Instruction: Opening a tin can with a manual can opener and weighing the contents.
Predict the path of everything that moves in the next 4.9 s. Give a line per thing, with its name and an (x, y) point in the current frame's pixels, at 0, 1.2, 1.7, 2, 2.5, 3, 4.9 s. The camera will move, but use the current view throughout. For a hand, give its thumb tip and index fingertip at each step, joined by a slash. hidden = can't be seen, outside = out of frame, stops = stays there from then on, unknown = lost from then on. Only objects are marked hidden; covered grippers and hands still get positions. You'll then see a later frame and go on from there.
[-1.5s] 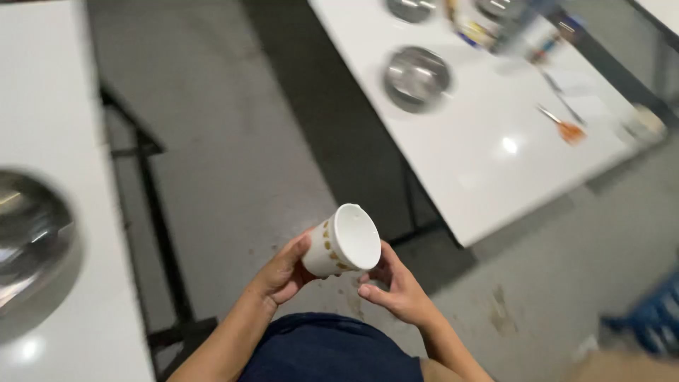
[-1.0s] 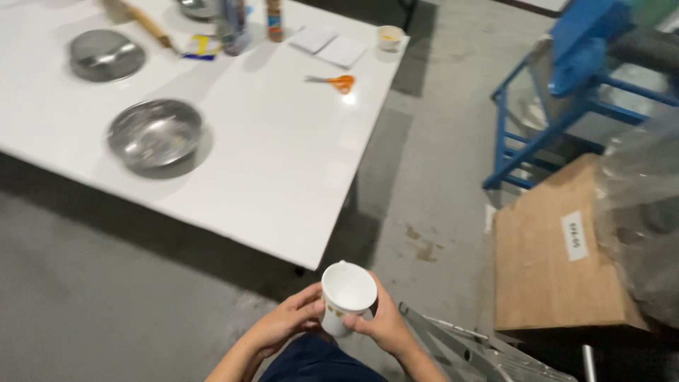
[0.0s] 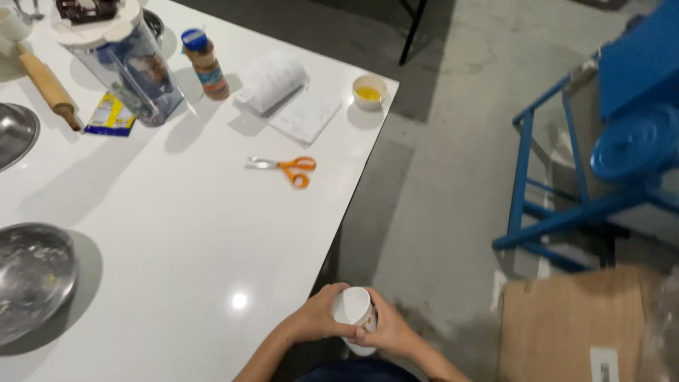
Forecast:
white paper cup with gold dots: (355, 315) (468, 45) (406, 8) outside outside outside outside
left hand: (356, 337)/(346, 288) (475, 44)/(456, 33) (417, 15)/(387, 17) outside outside outside outside
right hand: (353, 338)/(352, 301) (471, 70)/(462, 61) (427, 5)/(418, 11) outside outside outside unknown

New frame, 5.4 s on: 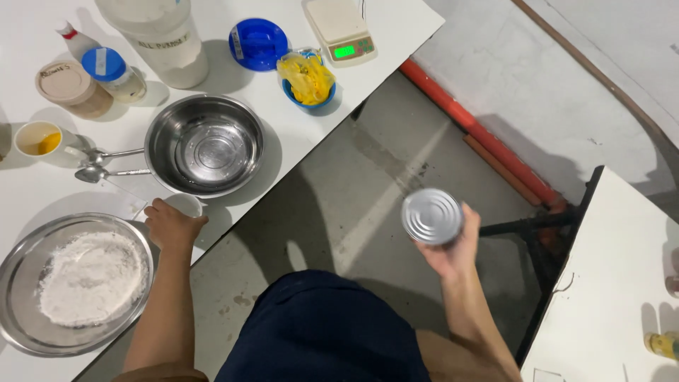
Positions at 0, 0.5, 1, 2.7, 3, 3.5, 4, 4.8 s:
white paper cup with gold dots: (184, 211) (165, 223) (165, 223) hidden hidden hidden hidden hidden
tin can with blue label: (433, 218) (284, 186) outside hidden hidden hidden hidden hidden
left hand: (207, 219)/(160, 206) (212, 233)/(178, 228) outside outside unknown
right hand: (468, 203)/(429, 199) (292, 147)/(270, 168) outside outside unknown

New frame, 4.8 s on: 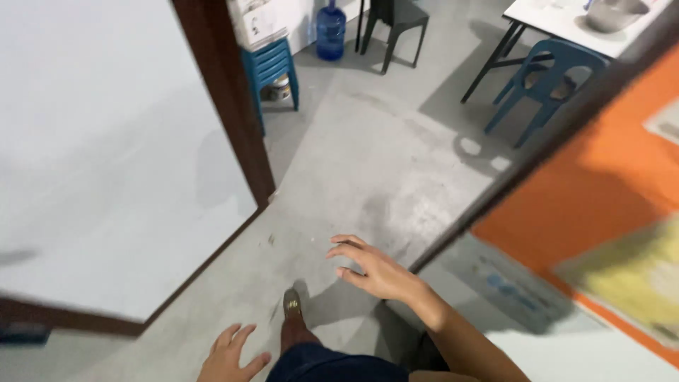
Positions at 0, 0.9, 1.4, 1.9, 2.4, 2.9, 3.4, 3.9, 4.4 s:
left hand: (267, 351)/(254, 317) (408, 63)/(414, 52) (515, 20)/(517, 16) (662, 58)/outside outside outside outside outside outside
right hand: (337, 271)/(328, 257) (466, 68)/(467, 66) (580, 28)/(590, 23) (671, 114)/(677, 119) outside outside outside outside outside

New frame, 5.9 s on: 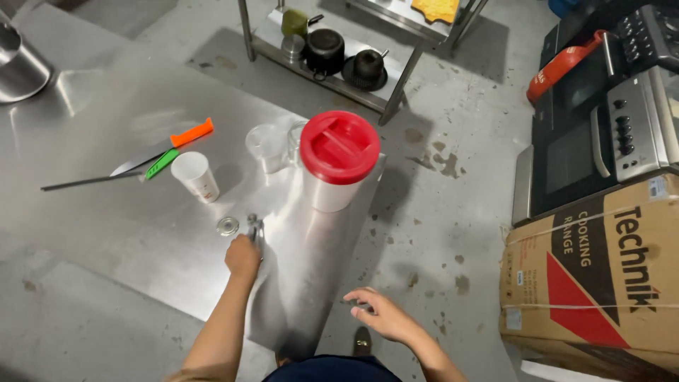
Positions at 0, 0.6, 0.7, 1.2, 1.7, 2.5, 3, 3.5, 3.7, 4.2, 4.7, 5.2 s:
metal manual can opener: (255, 233) (390, 262) (428, 259) (454, 224) (539, 141) outside outside outside outside outside outside outside
left hand: (249, 242)/(244, 241) (375, 278)/(370, 271) (400, 274)/(394, 264) (424, 253)/(406, 239) (515, 172)/(498, 170) (533, 20)/(525, 20) outside outside outside outside outside outside
right hand: (354, 310)/(347, 299) (431, 295)/(415, 286) (434, 291)/(418, 281) (443, 257)/(447, 265) (514, 187)/(506, 190) (573, 30)/(566, 34) (604, 7)/(597, 10) outside outside outside outside outside

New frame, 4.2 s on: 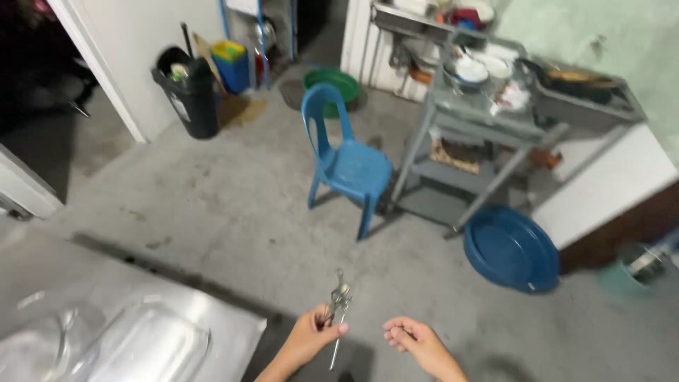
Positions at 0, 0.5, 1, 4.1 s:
metal manual can opener: (338, 305) (271, 179) (260, 73) (187, 17)
left hand: (343, 322)/(323, 323) (280, 179)/(270, 188) (269, 77)/(259, 82) (198, 18)/(200, 23)
right hand: (391, 327)/(383, 326) (325, 174)/(322, 175) (313, 101)/(310, 105) outside

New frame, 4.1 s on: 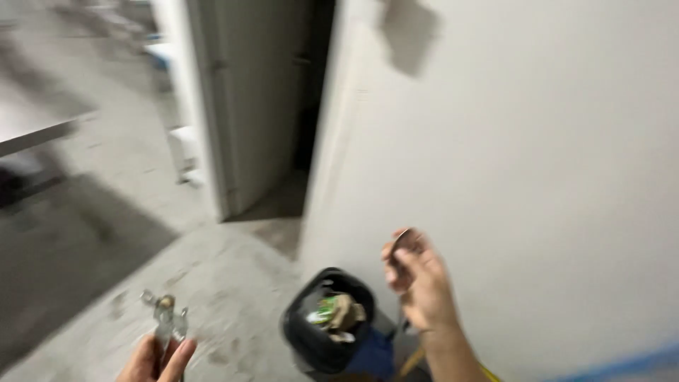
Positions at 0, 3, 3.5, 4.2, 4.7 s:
metal manual can opener: (167, 327) hidden outside outside outside
metal spoon: (401, 265) hidden outside outside outside

